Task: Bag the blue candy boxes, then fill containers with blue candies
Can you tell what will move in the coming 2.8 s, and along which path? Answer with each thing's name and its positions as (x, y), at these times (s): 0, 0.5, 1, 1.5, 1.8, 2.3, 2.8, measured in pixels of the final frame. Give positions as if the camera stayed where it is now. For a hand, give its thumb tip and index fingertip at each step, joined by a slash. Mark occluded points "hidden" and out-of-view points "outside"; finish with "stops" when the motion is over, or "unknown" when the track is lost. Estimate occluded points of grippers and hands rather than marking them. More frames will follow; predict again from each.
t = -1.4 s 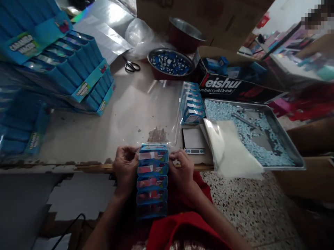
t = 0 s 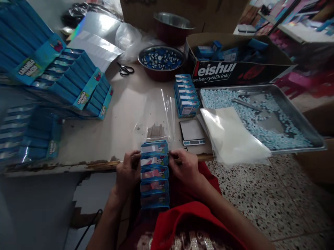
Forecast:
left hand: (142, 158)/(140, 154) (137, 164)/(137, 163) (135, 165)/(136, 164) (142, 166)/(144, 165) (144, 167)/(146, 166) (146, 170)/(147, 170) (143, 169)/(144, 167)
right hand: (171, 156)/(170, 157) (171, 166)/(172, 171) (169, 165)/(171, 172) (180, 170)/(180, 170) (176, 99)/(178, 74) (175, 83)/(176, 74) (175, 162)/(179, 152)

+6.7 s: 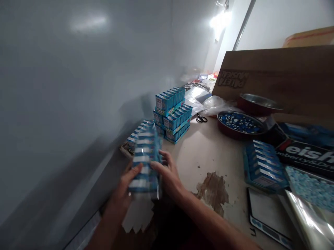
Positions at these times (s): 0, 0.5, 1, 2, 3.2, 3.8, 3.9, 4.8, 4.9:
tray of blue candy boxes: (145, 163) (136, 122) hidden hidden (162, 130) stops
tray of blue candy boxes: (264, 167) (264, 167) (264, 167) (260, 152) (222, 234) (222, 237) (222, 237) (221, 228) (223, 226)
clear plastic bag: (146, 160) (136, 122) hidden hidden (162, 130) stops
clear plastic bag: hidden hidden outside outside (242, 175) (234, 157) (224, 155) (224, 168) (224, 168)
right hand: (153, 162)/(159, 151) (141, 123)/(147, 125) outside outside (230, 182)/(230, 183) (225, 169)/(225, 173) (221, 171)/(223, 174) (236, 198)/(236, 200) (238, 197)/(238, 200)

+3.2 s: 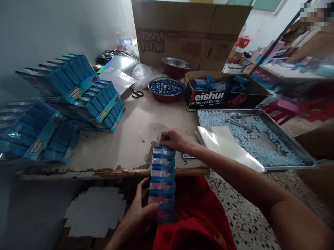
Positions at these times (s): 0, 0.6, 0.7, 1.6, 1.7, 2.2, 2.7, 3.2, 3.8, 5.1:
tray of blue candy boxes: (163, 182) (162, 184) (162, 184) (161, 179) (160, 177) (159, 176) (160, 174) (161, 176) (161, 176) (170, 184)
clear plastic bag: (170, 132) (162, 121) (156, 123) (160, 133) (158, 133) (158, 132) (157, 129) (158, 133) (161, 129) (167, 138)
left hand: (160, 197)/(149, 180) (147, 139)/(147, 131) (151, 135)/(152, 135) (152, 148)/(152, 151) (152, 148)/(151, 152) (144, 156)/(145, 157) (143, 157)/(147, 157) (146, 164)/(143, 161) (148, 160)/(148, 161) (157, 166)/(156, 169)
right hand: (162, 142)/(162, 143) (157, 134)/(158, 138) (157, 136)/(158, 139) (172, 150)/(172, 152) (172, 149)/(172, 151) (172, 154)/(171, 157) (175, 155)/(175, 160) (178, 164)/(176, 163) (176, 159)/(180, 158) (185, 170)/(189, 178)

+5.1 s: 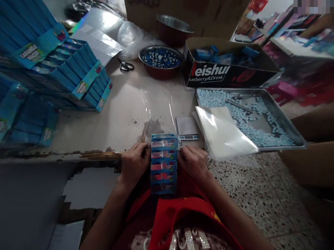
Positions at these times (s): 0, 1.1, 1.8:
clear plastic bag: (161, 118) (158, 128) (162, 151)
left hand: (149, 147)/(149, 151) (146, 155)/(146, 154) (150, 193)/(152, 190)
right hand: (180, 151)/(184, 159) (176, 152)/(178, 157) (180, 185)/(185, 188)

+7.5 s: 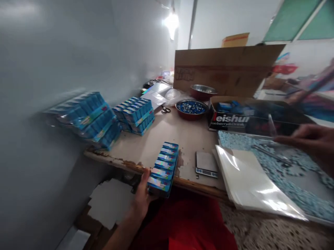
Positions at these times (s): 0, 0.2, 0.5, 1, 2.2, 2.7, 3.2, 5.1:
tray of blue candy boxes: (164, 167) (166, 169) (166, 187) (167, 184) (166, 182) (166, 178) (165, 172) (165, 177)
clear plastic bag: hidden (210, 117) (176, 130) (166, 141) (168, 144) (168, 143) (164, 135) (163, 136)
left hand: (151, 169)/(156, 170) (156, 173)/(159, 172) (160, 198)/(159, 182) (163, 149)/(163, 144) (160, 155)/(158, 159) (159, 156)/(158, 159) (157, 155)/(157, 155) unknown

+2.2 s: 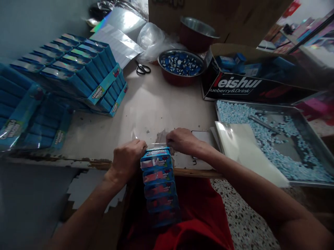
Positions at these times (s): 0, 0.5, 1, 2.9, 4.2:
clear plastic bag: (154, 128) (153, 128) (147, 121) (144, 120) (146, 117)
left hand: (145, 147)/(142, 152) (144, 151)/(142, 155) (140, 157)/(140, 157) unknown
right hand: (171, 143)/(169, 145) (172, 142)/(172, 146) (172, 153)/(171, 157) (172, 158)/(173, 157) (171, 160)/(171, 167)

